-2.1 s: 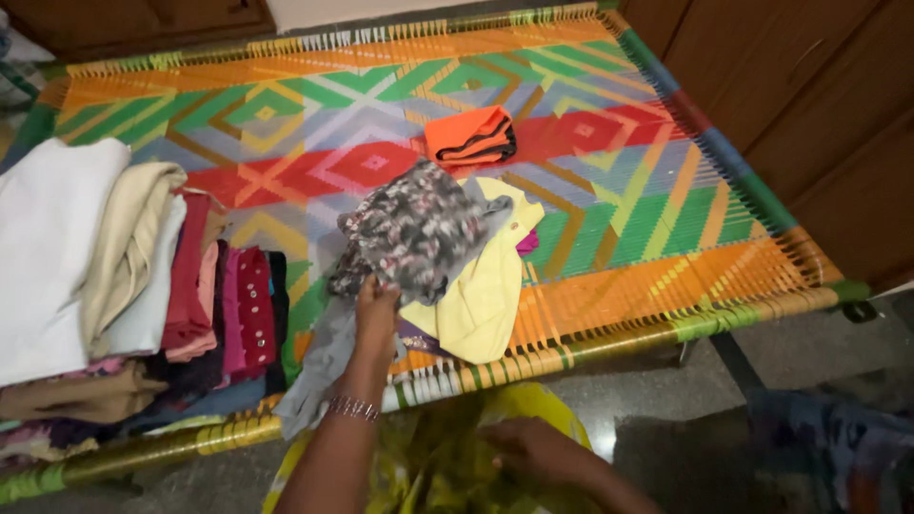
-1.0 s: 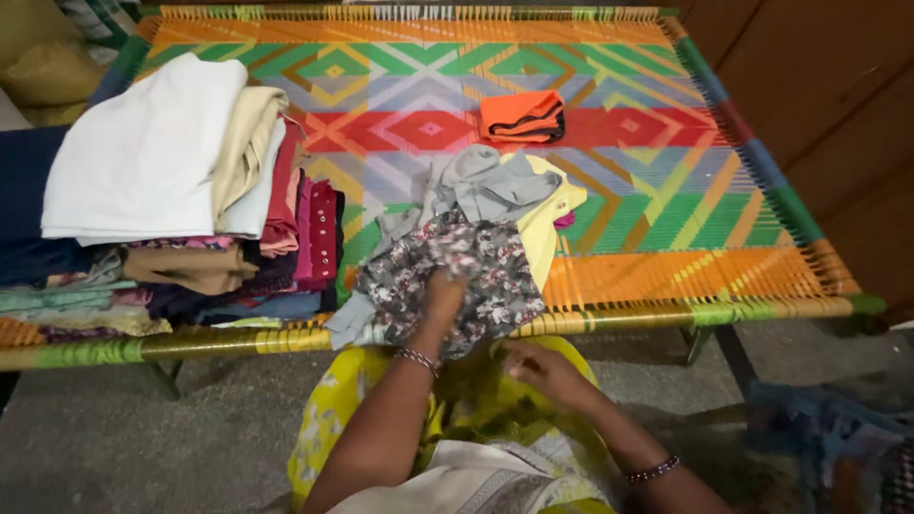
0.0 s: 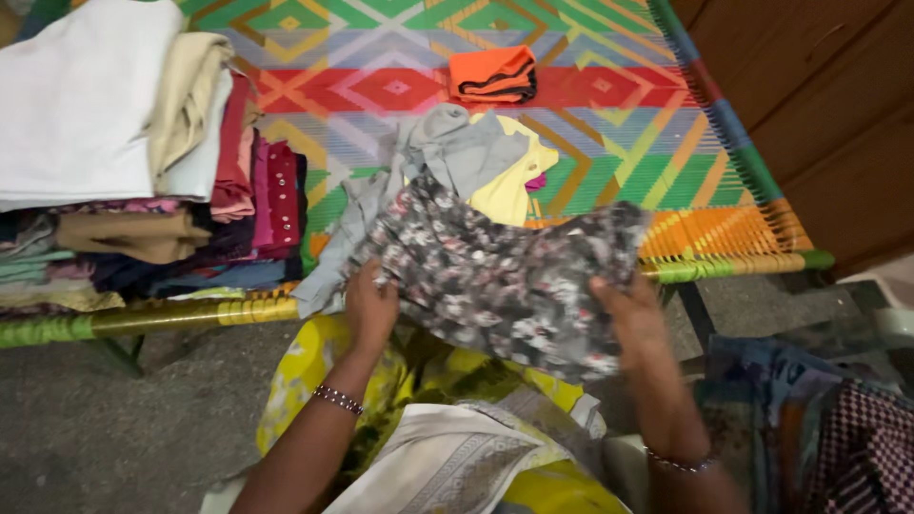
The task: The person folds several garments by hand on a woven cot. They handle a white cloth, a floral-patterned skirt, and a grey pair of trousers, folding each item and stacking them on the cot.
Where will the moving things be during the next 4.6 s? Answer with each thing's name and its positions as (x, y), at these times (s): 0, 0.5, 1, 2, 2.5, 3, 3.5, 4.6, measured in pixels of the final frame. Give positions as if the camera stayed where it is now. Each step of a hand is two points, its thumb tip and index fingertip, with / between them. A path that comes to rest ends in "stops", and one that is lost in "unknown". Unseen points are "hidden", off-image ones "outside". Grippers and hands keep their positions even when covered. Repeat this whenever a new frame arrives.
dark floral-patterned garment: (503, 283) (550, 300) (506, 265) (439, 270) (440, 267) (428, 264) (428, 271) (437, 261)
left hand: (394, 282)/(381, 258) (429, 263)/(412, 246) (358, 239)/(354, 234) (327, 306)/(330, 277) (387, 297)/(393, 275) (453, 299)/(468, 262) (471, 283)/(475, 275) (399, 212)/(416, 194)
right hand: (591, 281)/(598, 254) (686, 300)/(687, 295) (669, 247)/(677, 228) (504, 299)/(502, 267) (520, 287)/(522, 265) (536, 257)/(541, 245) (523, 264)/(523, 255) (445, 318)/(485, 257)

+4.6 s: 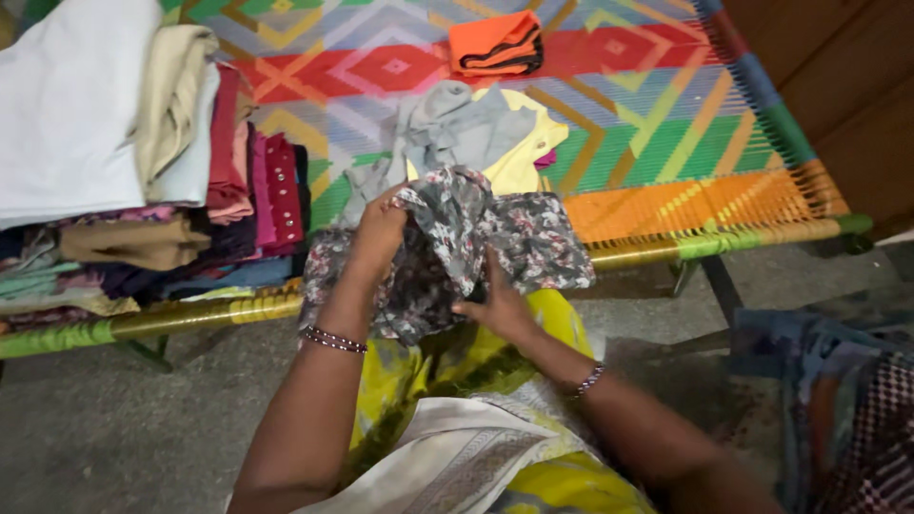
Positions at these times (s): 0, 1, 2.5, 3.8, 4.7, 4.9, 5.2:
dark floral-patterned garment: (446, 254) (414, 283) (325, 266) (394, 282) (404, 276) (415, 277) (424, 269)
left hand: (402, 207)/(419, 187) (395, 214)/(333, 146) (1, 227)/(37, 189) (123, 312)/(145, 278) (138, 330)/(158, 297) (148, 328)/(166, 294) (151, 321)/(172, 289)
right hand: (457, 311)/(495, 247) (379, 205)/(333, 133) (580, 235)/(574, 224) (510, 234)/(506, 211) (489, 232)/(500, 201) (449, 271)/(452, 243) (386, 287)/(400, 260)

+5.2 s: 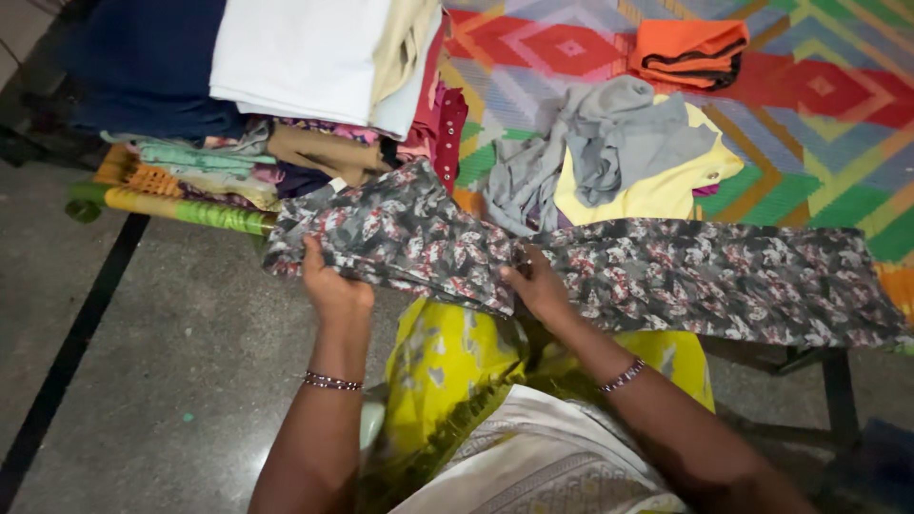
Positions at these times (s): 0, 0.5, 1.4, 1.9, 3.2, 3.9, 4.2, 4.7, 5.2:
dark floral-patterned garment: (554, 268) (558, 270) (531, 278) (699, 261) (618, 259) (628, 263) (653, 263) (648, 265) (635, 262)
left hand: (305, 235)/(326, 212) (325, 237)/(327, 228) (338, 238)/(352, 210) (670, 261)/(713, 230) (482, 236)/(475, 223) (526, 297)/(508, 235) (530, 300)/(523, 237) (532, 296)/(536, 241) (509, 255)/(500, 244)
right hand: (504, 272)/(521, 250) (527, 225)/(521, 200) (465, 330)/(469, 280) (658, 273)/(659, 243) (672, 280)/(698, 289) (690, 276)/(710, 269) (806, 283)/(839, 283) (813, 297)/(845, 291) (796, 310)/(828, 320)

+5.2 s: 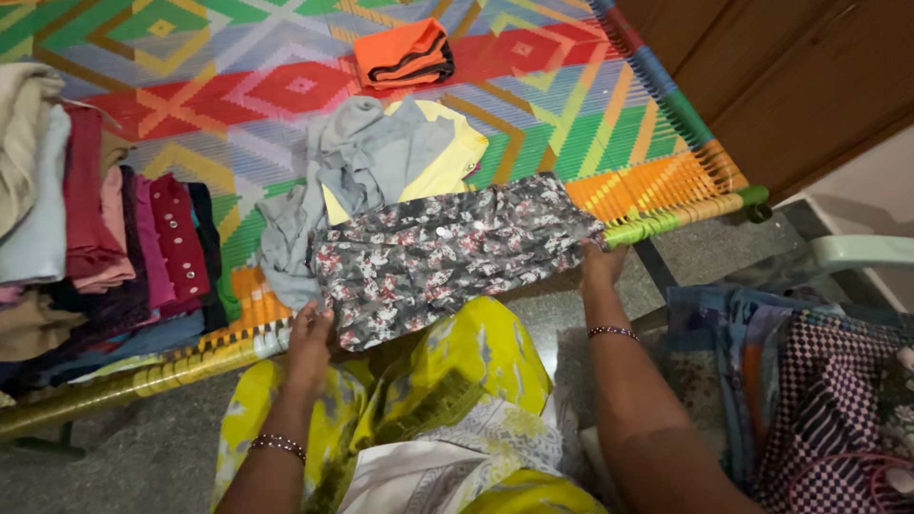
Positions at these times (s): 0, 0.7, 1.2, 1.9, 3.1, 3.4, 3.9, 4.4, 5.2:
dark floral-patterned garment: (450, 257) (408, 270) (408, 287) (401, 294) (408, 286) (408, 292) (410, 293) (413, 292) (406, 294)
left hand: (326, 312)/(318, 302) (275, 323)/(277, 309) (259, 338)/(246, 312) (332, 307)/(315, 270) (373, 350)/(340, 317) (360, 355)/(354, 349) (386, 330)/(370, 323) (392, 314)/(375, 297) (357, 312)/(347, 310)
right hand: (592, 233)/(618, 228) (553, 235)/(574, 233) (560, 243)/(559, 230) (445, 281)/(444, 251) (422, 332)/(397, 297) (423, 307)/(406, 297) (421, 289)/(404, 278) (479, 294)/(468, 260) (514, 252)/(489, 230)

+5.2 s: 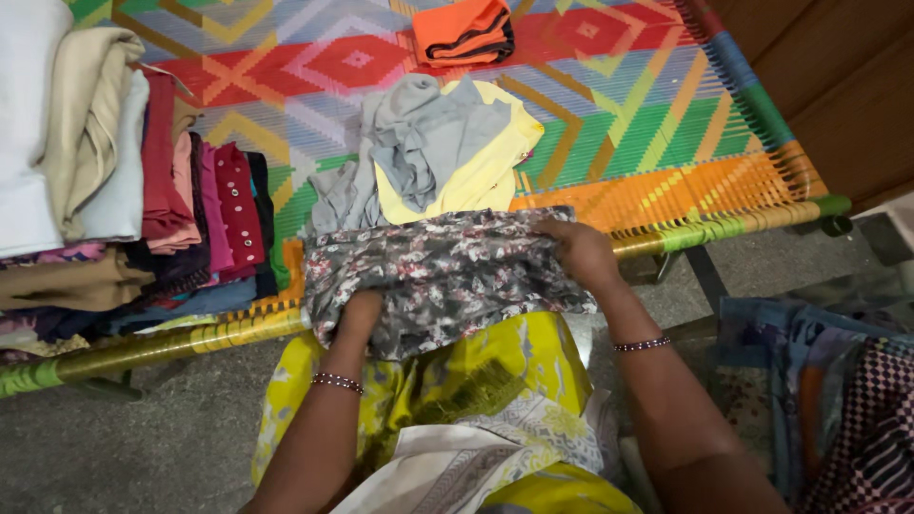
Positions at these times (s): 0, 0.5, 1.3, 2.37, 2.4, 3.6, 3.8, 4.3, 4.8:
dark floral-patterned garment: (446, 278) (443, 282) (437, 282) (434, 296) (435, 296) (428, 296) stops
left hand: (395, 292)/(385, 288) (383, 306)/(371, 305) (317, 292)/(299, 287) (367, 302)/(340, 258) (380, 303)/(350, 258) (290, 317)/(287, 333) (295, 334)/(295, 327) (345, 335)/(320, 294) (393, 375)/(378, 323)
right hand: (562, 246)/(539, 221) (581, 247)/(564, 242) (557, 255)/(586, 248) (479, 277)/(482, 243) (470, 288)/(471, 251) (488, 284)/(504, 235) (451, 341)/(451, 291) (438, 354)/(424, 304) (488, 327)/(489, 278)

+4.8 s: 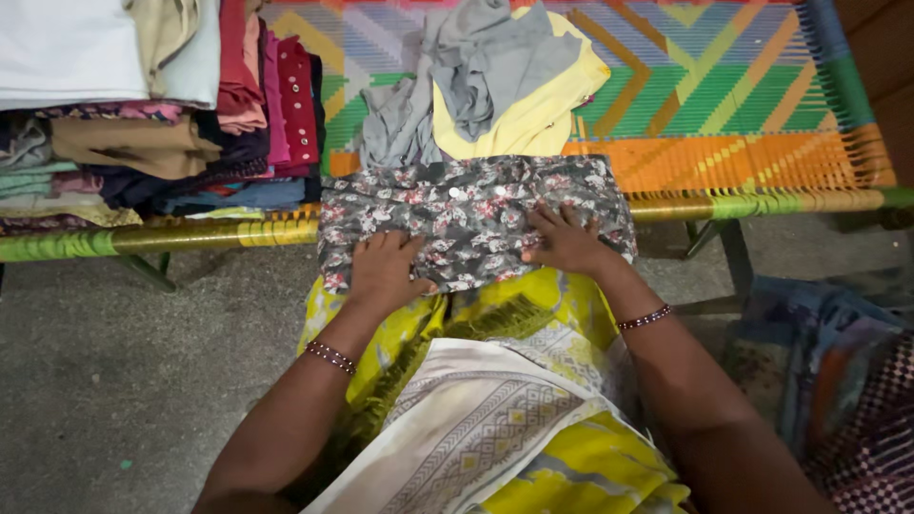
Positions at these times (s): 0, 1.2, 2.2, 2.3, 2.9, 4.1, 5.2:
left hand: (431, 288)/(423, 237) (412, 284)/(422, 273) (401, 292)/(424, 276) (399, 291)/(427, 278) (387, 265)/(389, 263) (373, 278)/(388, 270) (395, 282)/(413, 263)
right hand: (525, 261)/(531, 215) (531, 247)/(527, 224) (528, 255)/(527, 222) (528, 254)/(529, 223) (528, 255)/(529, 222) (537, 248)/(521, 228) (549, 231)/(543, 224)

